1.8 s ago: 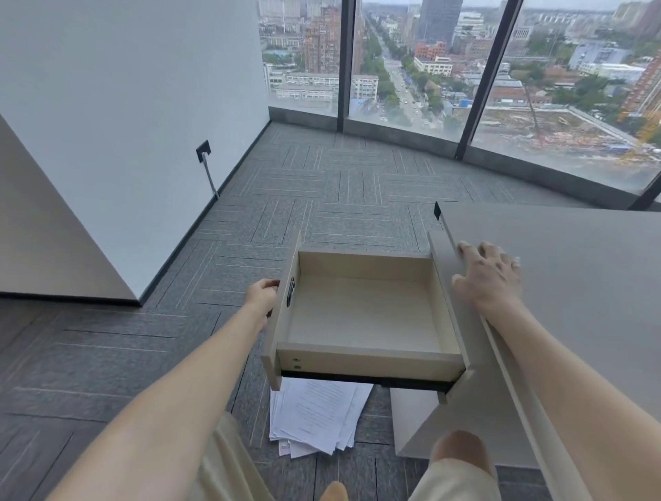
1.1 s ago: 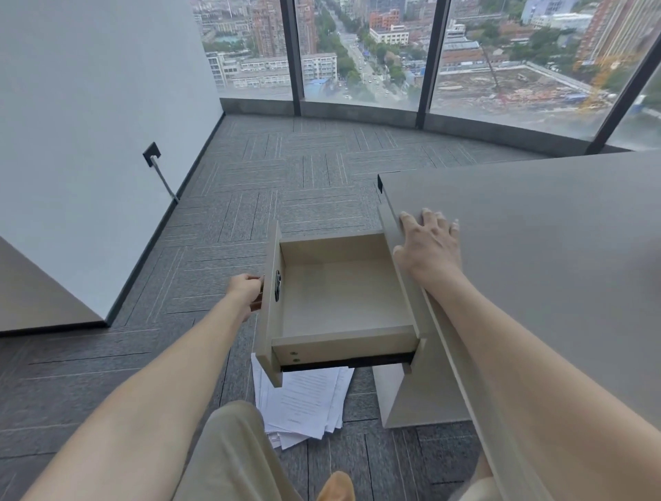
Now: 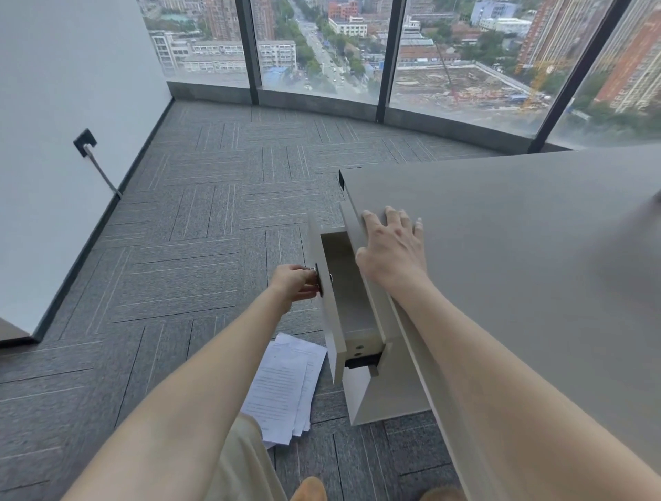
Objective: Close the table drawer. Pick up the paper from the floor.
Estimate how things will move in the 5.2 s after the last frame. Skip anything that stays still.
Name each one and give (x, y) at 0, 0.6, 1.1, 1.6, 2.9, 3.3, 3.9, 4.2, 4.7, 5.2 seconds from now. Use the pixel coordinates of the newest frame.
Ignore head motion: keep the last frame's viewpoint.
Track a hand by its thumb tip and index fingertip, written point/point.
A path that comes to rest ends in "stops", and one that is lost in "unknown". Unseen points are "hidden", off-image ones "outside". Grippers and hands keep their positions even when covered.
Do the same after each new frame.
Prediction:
beige desk drawer: (344, 303) (357, 298) (361, 289) stops
left hand: (316, 275)/(317, 275) (343, 270)/(341, 274) (351, 269)/(350, 271) (349, 265)/(344, 271) (262, 289)/(259, 291) (187, 322)/(187, 317) (197, 332)/(194, 340) (200, 345)/(200, 350) (221, 372)/(222, 371) (224, 392)/(216, 393)
right hand: (367, 248)/(368, 213) (369, 247)/(368, 211) (368, 247)/(367, 210) (368, 247)/(366, 210) (340, 267)/(340, 241) (273, 327)/(274, 292) (264, 320)/(270, 311) (256, 328)/(259, 333) (268, 358)/(274, 355) (295, 375)/(304, 370)

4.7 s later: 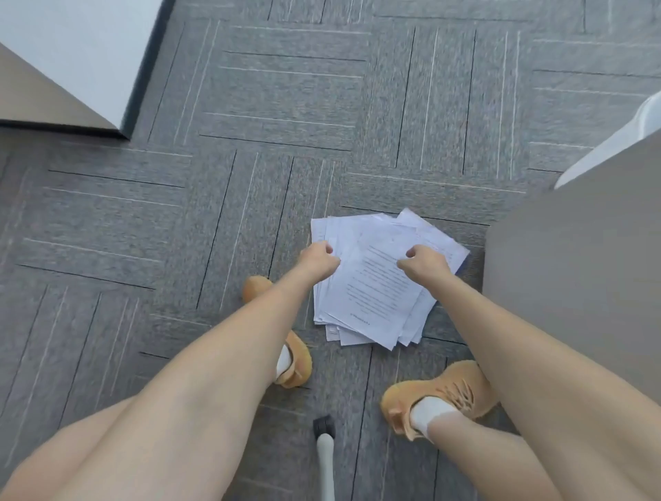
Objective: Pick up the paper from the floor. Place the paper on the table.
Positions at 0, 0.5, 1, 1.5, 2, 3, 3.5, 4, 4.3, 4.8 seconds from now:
stack of printed white paper: (378, 279) (378, 279) (378, 279) (378, 279) (370, 276) (372, 282) (365, 251) outside hidden hidden
left hand: (332, 259)/(332, 255) (326, 268)/(315, 264) (323, 265)/(320, 258) (324, 276)/(315, 265) (336, 281)/(317, 274) (347, 286)/(342, 279) (327, 244)/(333, 233) outside unknown
right hand: (403, 261)/(409, 255) (420, 279)/(431, 273) (430, 282)/(428, 280) (413, 277)/(413, 276) (404, 280)/(411, 275) (404, 288)/(402, 282) (400, 254)/(400, 246) unknown

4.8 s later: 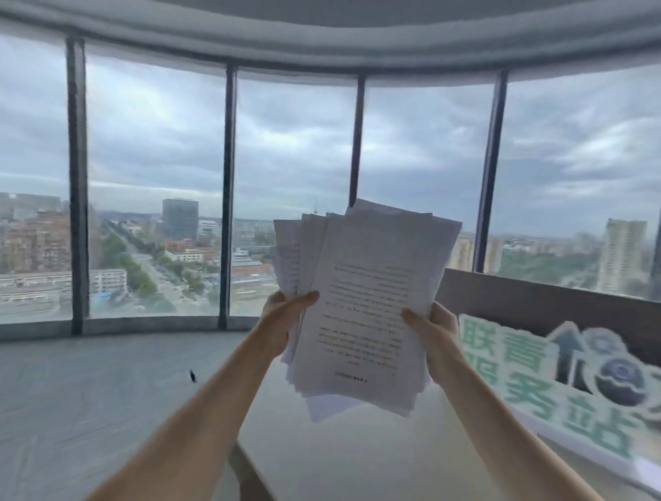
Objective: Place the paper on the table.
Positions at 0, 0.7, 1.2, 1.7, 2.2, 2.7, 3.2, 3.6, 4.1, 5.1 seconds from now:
stack of printed white paper: (359, 308) (552, 362) (610, 442) (591, 422) (587, 423) (583, 433) (585, 412) (585, 437) (581, 441) (544, 430)
left hand: (320, 300)/(318, 296) (493, 366)/(488, 356) (550, 422)/(548, 408) (537, 395)/(531, 379) (552, 388)/(540, 366) (542, 411)/(538, 399) (544, 411)/(545, 407) (543, 422)/(541, 411) (538, 427)/(539, 426) (506, 439)/(507, 449)
right hand: (402, 321)/(400, 309) (629, 418)/(625, 393) outside outside (647, 403)/outside (636, 450)/(645, 429) (641, 449)/(658, 433) outside (655, 421)/outside (605, 468)/(595, 455)

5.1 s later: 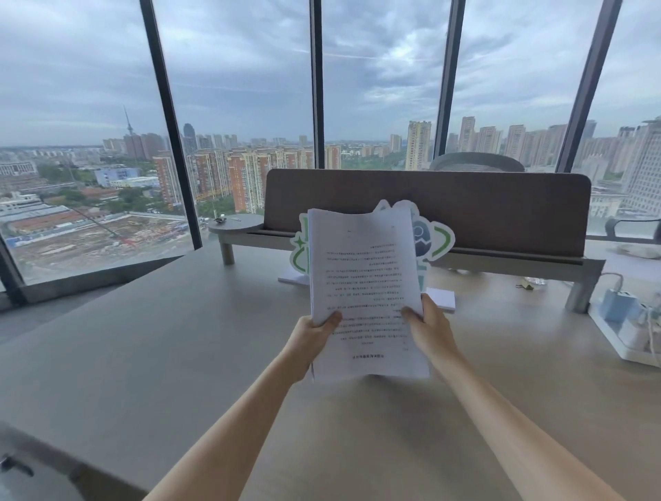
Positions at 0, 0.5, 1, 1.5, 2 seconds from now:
stack of printed white paper: (366, 294) (286, 322) (200, 328) (182, 306) (183, 296)
left hand: (341, 313)/(343, 319) (236, 324)/(254, 330) (156, 320)/(163, 328) (139, 299)/(147, 304) (141, 283)/(153, 283)
right hand: (406, 305)/(400, 299) (337, 326)/(330, 326) (248, 329)/(248, 305) (214, 302)/(217, 296) (214, 294)/(211, 292)

